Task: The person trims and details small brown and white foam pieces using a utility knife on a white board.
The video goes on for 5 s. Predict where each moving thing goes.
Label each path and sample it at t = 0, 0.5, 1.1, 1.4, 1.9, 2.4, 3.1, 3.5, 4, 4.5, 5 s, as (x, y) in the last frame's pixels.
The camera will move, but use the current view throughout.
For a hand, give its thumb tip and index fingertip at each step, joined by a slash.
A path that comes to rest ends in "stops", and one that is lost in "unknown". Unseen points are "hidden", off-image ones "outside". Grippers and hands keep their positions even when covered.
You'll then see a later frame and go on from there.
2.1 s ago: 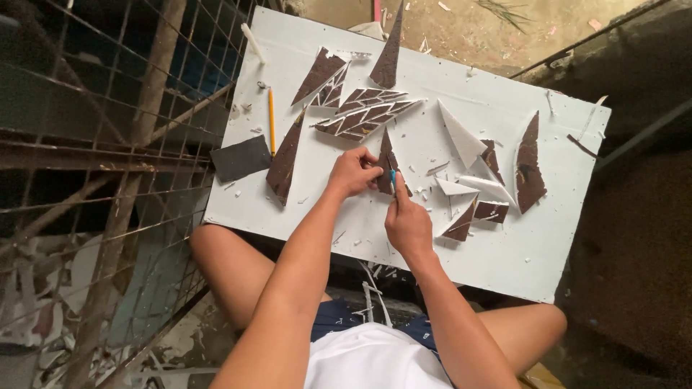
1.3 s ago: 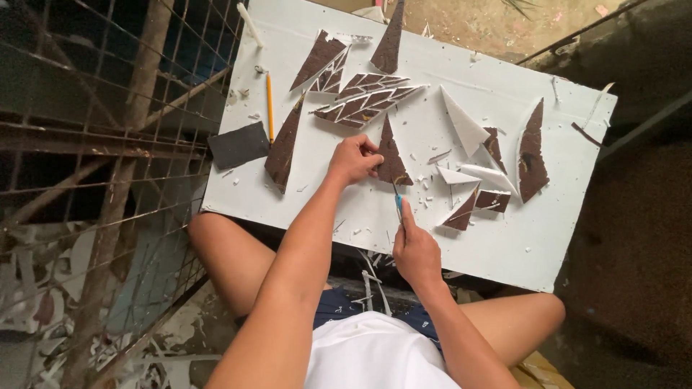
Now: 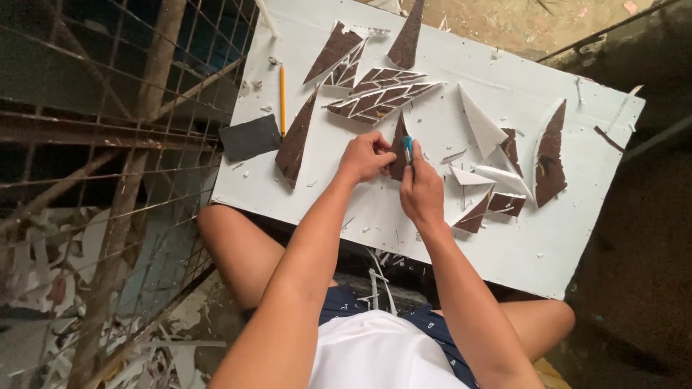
blue utility knife: (408, 148) (406, 161) (408, 196) (409, 207) (419, 158) (415, 148) (412, 148) (412, 147) (414, 152) (414, 161) (415, 172)
right hand: (411, 168)/(415, 142) (405, 185)/(410, 157) (407, 220)/(413, 190) (409, 233)/(414, 204) (416, 176)/(423, 150) (413, 167)/(419, 142) (413, 166)/(419, 142) (413, 167)/(418, 141) (417, 170)/(419, 146) (417, 179)/(419, 155) (418, 189)/(419, 164)

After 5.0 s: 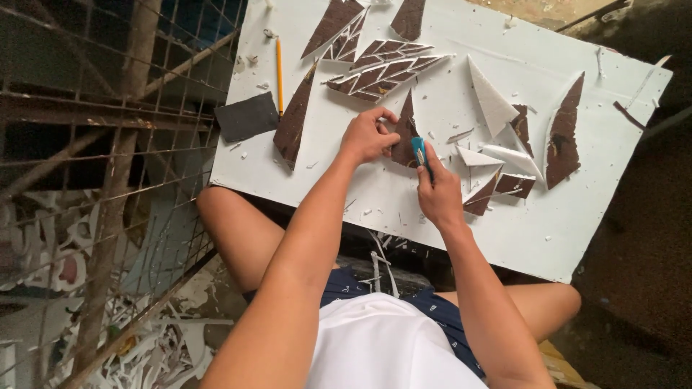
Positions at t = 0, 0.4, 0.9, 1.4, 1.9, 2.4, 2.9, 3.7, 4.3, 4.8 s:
blue utility knife: (419, 151) (420, 159) (420, 173) (421, 187) (425, 204) (426, 130) (423, 126) (421, 165) (428, 204) (413, 128)
right hand: (422, 169)/(424, 143) (424, 178)/(425, 154) (425, 191)/(426, 165) (426, 205)/(425, 180) (433, 222)/(429, 198) (429, 144)/(431, 122) (425, 142)/(429, 119) (427, 180)/(425, 158) (437, 220)/(431, 197) (408, 156)/(420, 125)

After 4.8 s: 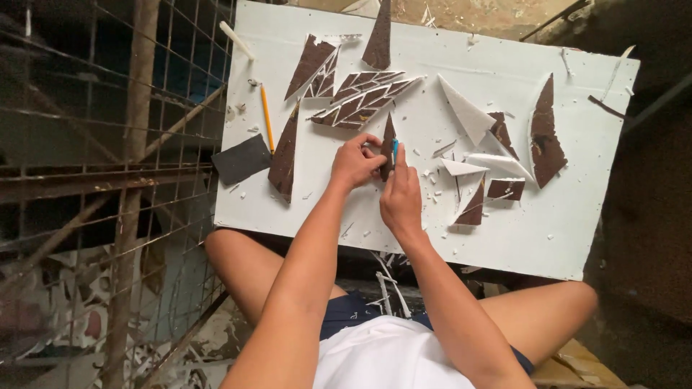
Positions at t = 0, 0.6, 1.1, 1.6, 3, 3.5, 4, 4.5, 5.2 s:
blue utility knife: (396, 150) (393, 149) (391, 148) (392, 151) (410, 155) (409, 153) (407, 159) (406, 176) (420, 162)
right hand: (395, 176)/(403, 147) (393, 177)/(399, 146) (390, 188)/(397, 146) (390, 189)/(398, 149) (416, 171)/(414, 149) (415, 169)/(413, 148) (412, 174)/(411, 151) (414, 192)/(411, 172) (409, 176)/(424, 159)

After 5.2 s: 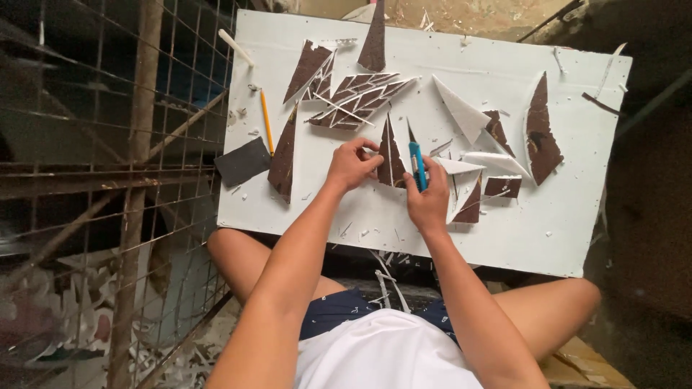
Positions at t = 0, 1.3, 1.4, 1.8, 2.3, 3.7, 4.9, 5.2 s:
blue utility knife: (416, 160) (409, 162) (408, 159) (413, 165) (392, 171) (392, 183) (397, 172) (396, 171)
left hand: (383, 162)/(379, 153) (386, 193)/(386, 159) (387, 194)/(387, 158) (386, 193)/(385, 161) (387, 188)/(383, 155) (381, 182)/(382, 157) stops
right hand: (406, 174)/(420, 157) (402, 176)/(410, 155) (403, 175)/(409, 154) (411, 185)/(414, 155) (394, 194)/(397, 162) (392, 212)/(396, 178) (401, 187)/(403, 164) (398, 186)/(401, 162)

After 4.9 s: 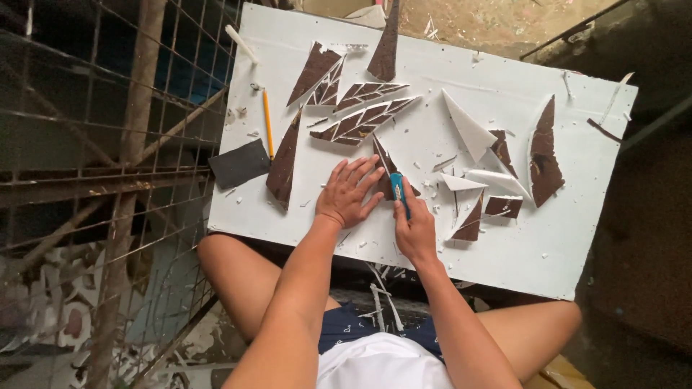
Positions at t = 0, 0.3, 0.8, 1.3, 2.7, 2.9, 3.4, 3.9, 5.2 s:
blue utility knife: (398, 187) (397, 186) (395, 194) (424, 199) (396, 213) (399, 217) (405, 200) (404, 201) (434, 158)
right hand: (401, 203)/(404, 179) (398, 201)/(402, 177) (398, 210)/(401, 186) (420, 216)/(433, 189) (395, 239)/(401, 208) (397, 243)/(405, 212) (405, 218)/(411, 193) (404, 218)/(410, 192) (419, 174)/(428, 157)

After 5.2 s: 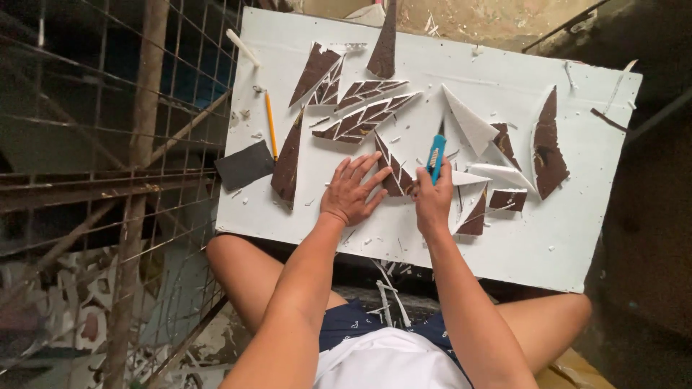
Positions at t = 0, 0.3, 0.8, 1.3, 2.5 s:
blue utility knife: (437, 153) (418, 143) (426, 177) (422, 185) (407, 197)
brown triangular foam piece: (394, 173) (392, 170) (389, 163) stops
right hand: (422, 169)/(431, 152) (406, 161)/(421, 141) (412, 191)/(422, 181) (420, 210)/(428, 179) (406, 227)/(412, 195)

